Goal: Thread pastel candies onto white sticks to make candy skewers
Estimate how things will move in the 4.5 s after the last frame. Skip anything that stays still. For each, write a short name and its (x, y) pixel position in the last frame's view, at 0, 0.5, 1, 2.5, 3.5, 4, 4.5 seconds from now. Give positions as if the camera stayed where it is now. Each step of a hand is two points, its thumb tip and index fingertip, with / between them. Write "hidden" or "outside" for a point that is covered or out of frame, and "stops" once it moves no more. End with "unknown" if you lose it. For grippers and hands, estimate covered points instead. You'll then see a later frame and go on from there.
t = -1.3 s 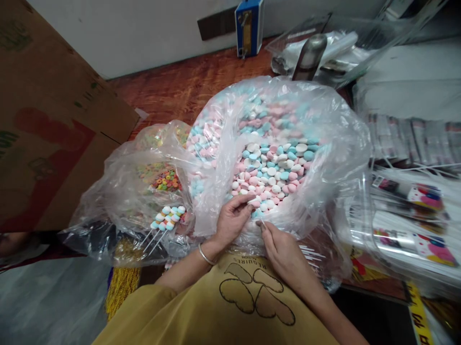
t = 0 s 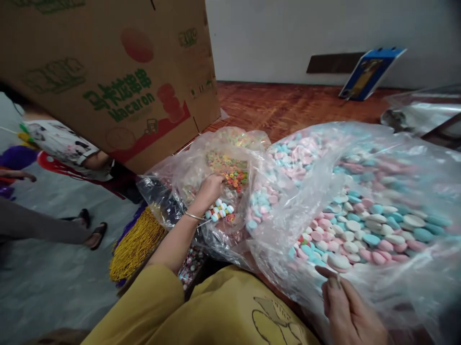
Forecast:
white skewer stick: (339, 276) (326, 270) (323, 269) (276, 245) (313, 271) (336, 285) (355, 293)
pale pink-white candy: (339, 263) (328, 256) (322, 255) (271, 233) (307, 256) (332, 271) (360, 285)
small colorful gummy candies: hidden hidden (221, 178) (265, 224) (315, 249) (359, 272) hidden
left hand: (223, 183)/(229, 184) (223, 184)/(231, 179) (224, 179)/(225, 172) (262, 228)/(267, 223) (311, 253)/(311, 246) (361, 268)/(357, 266) (382, 280)/(374, 283)
right hand: (328, 282)/(319, 273) (317, 274)/(308, 270) (316, 276)/(306, 272) (280, 255)/(267, 243) (318, 288)/(308, 274) (338, 301)/(323, 277) (354, 291)/(331, 283)

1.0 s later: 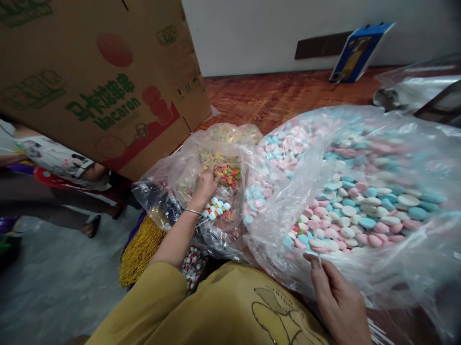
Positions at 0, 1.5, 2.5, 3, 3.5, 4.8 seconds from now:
white skewer stick: (319, 258) (270, 238) (307, 261) (331, 273) (351, 279) (370, 277)
pale pink-white candy: (318, 244) (264, 228) (300, 247) (327, 259) (355, 270) (370, 265)
small colorful gummy candies: (215, 176) (256, 219) (305, 240) (349, 259) hidden (369, 258)
left hand: (218, 177)/(219, 171) (253, 224)/(258, 219) (302, 244)/(302, 237) (350, 255)/(348, 253) (374, 264)/(369, 267) (351, 211)/(348, 213)
right hand: (312, 265)/(304, 262) (274, 249)/(261, 238) (312, 278)/(302, 265) (333, 289)/(318, 266) (349, 277)/(328, 271) (373, 279)/(344, 273)

